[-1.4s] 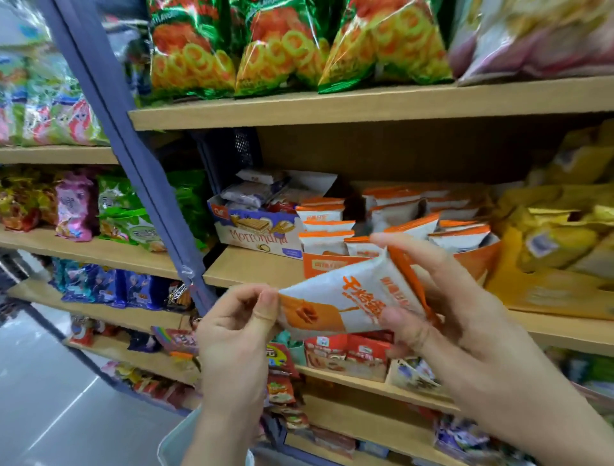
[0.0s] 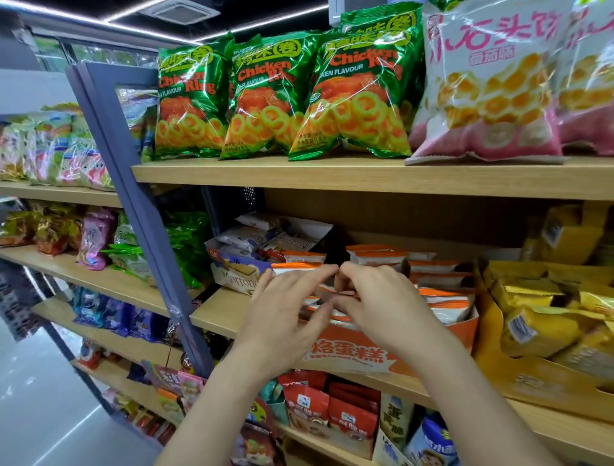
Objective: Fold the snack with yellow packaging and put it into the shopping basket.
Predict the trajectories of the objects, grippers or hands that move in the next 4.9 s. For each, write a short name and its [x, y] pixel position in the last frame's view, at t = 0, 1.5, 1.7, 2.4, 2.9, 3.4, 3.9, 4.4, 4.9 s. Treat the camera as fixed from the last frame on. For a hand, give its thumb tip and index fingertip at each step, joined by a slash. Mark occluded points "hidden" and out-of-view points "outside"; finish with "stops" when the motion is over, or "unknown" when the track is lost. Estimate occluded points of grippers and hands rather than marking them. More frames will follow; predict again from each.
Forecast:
white and orange cake packet: hidden [400, 375] [365, 408] outside outside outside outside outside outside
left hand: [335, 298]/[339, 262] [326, 280]/[349, 291] [385, 369]/[395, 372] [71, 420]/[118, 407] outside/[31, 413] [17, 442]/[50, 404] outside/[3, 430] outside outside/[10, 463]
right hand: [327, 288]/[336, 281] [481, 287]/[488, 285] [423, 305]/[430, 302] [148, 408]/[135, 409] [36, 438]/[36, 423] [19, 433]/[7, 437] outside outside outside

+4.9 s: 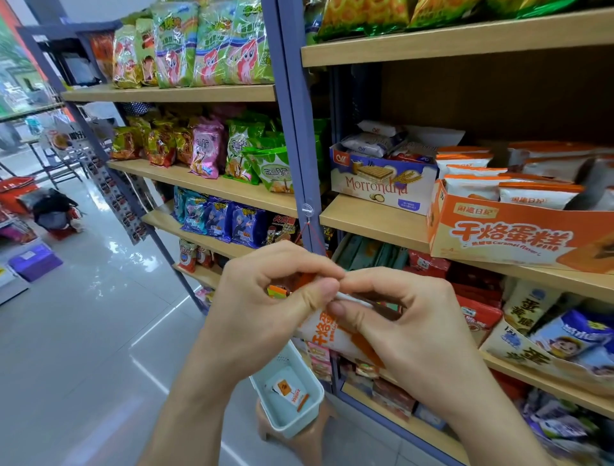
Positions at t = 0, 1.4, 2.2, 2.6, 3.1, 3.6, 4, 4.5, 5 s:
white and orange cake packet: [331, 325] [329, 284] [346, 293] [345, 313] [344, 307] [344, 314] [340, 303] [335, 281] [363, 307]
left hand: [338, 279]/[348, 260] [298, 269]/[297, 267] [338, 279]/[340, 266] [335, 277]/[340, 271] [331, 275]/[335, 276] [343, 268]/[346, 273] [347, 268]/[342, 272] [320, 254]/[321, 263] [347, 280]/[346, 265]
right hand: [329, 306]/[320, 290] [342, 283]/[341, 276] [354, 283]/[349, 272] [365, 274]/[352, 274] [361, 272]/[346, 263] [346, 280]/[343, 264] [345, 295]/[346, 291] [344, 311]/[345, 276] [367, 285]/[366, 276]

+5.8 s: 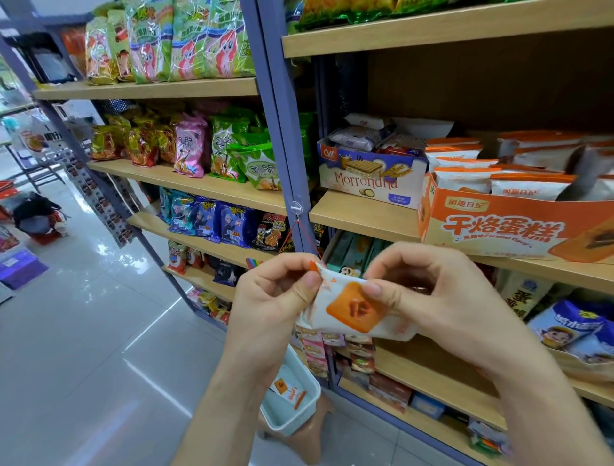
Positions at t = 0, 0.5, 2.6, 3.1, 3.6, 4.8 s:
white and orange cake packet: [358, 307] [365, 313] hidden outside [531, 172] hidden
left hand: [324, 276]/[331, 269] [329, 266]/[338, 264] [562, 154]/[566, 165] [534, 174]/[521, 181] [552, 175]/[531, 147] [527, 128]/[542, 142]
right hand: [361, 288]/[363, 286] [380, 285]/[384, 290] unknown

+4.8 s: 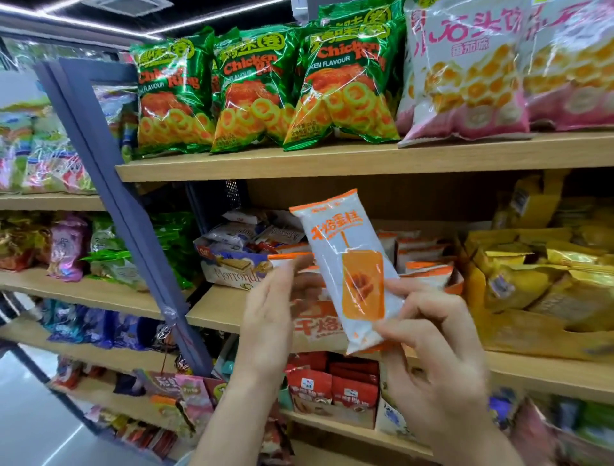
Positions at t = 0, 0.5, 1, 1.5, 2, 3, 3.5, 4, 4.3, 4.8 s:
white and orange cake packet: [351, 269] [244, 388] outside outside outside outside outside outside [127, 453] [117, 454]
left hand: [296, 259]/[324, 263] [244, 379]/[264, 347] [78, 425]/[141, 397] [70, 456]/[90, 446] outside/[78, 461] outside/[109, 462] [65, 435]/[66, 429] [79, 435]/[94, 432] [84, 434]/[96, 421] [76, 422]/[89, 425]
right hand: [379, 325]/[382, 321] [244, 357]/[267, 274] [140, 429]/[153, 382] outside/[100, 457] outside outside outside/[123, 442] outside/[130, 455] [155, 460]/[156, 438] [140, 465]/[139, 421]

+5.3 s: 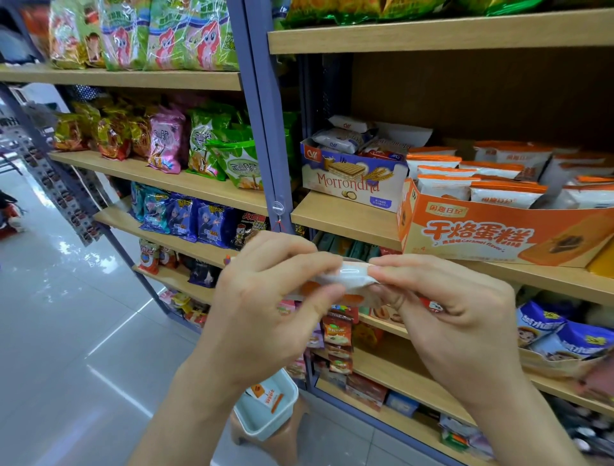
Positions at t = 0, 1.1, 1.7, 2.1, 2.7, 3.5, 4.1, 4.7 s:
white and orange cake packet: [345, 281] [339, 293] [350, 315] [359, 292] [369, 307] [380, 320] [446, 317] [545, 286]
left hand: [333, 273]/[331, 255] [333, 254]/[329, 251] [326, 257]/[342, 262] [339, 261]/[340, 256] [353, 275]/[355, 271] [336, 294]/[342, 290] [414, 300]/[401, 289] [473, 266]/[486, 265]
right hand: [383, 279]/[367, 261] [378, 271]/[371, 254] [350, 295]/[340, 269] [342, 297]/[346, 266] [359, 295]/[363, 276] [406, 317]/[400, 301] [484, 307]/[474, 310] [606, 265]/[593, 249]

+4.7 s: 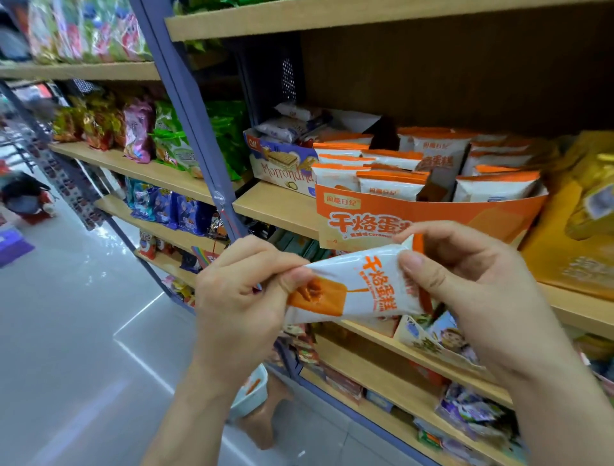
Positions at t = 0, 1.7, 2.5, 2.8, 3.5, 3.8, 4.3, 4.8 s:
white and orange cake packet: [353, 283] [421, 93] [389, 146] [390, 143] hidden hidden hidden hidden
white and orange cake packet: hidden hidden hidden hidden hidden hidden [427, 156] [485, 141]
left hand: [301, 259]/[308, 259] [403, 173]/[400, 156] [401, 175]/[399, 159] [384, 111]/[378, 147] [383, 139]/[389, 128] [393, 166]/[391, 142] [389, 166]/[394, 141] [389, 142]/[391, 137]
right hand: [406, 263]/[395, 245] [467, 85]/[463, 53] [396, 143]/[389, 135] [402, 140]/[395, 127] [372, 157]/[374, 148] [430, 129]/[417, 120] [425, 158]/[428, 146] [506, 169]/[533, 131]

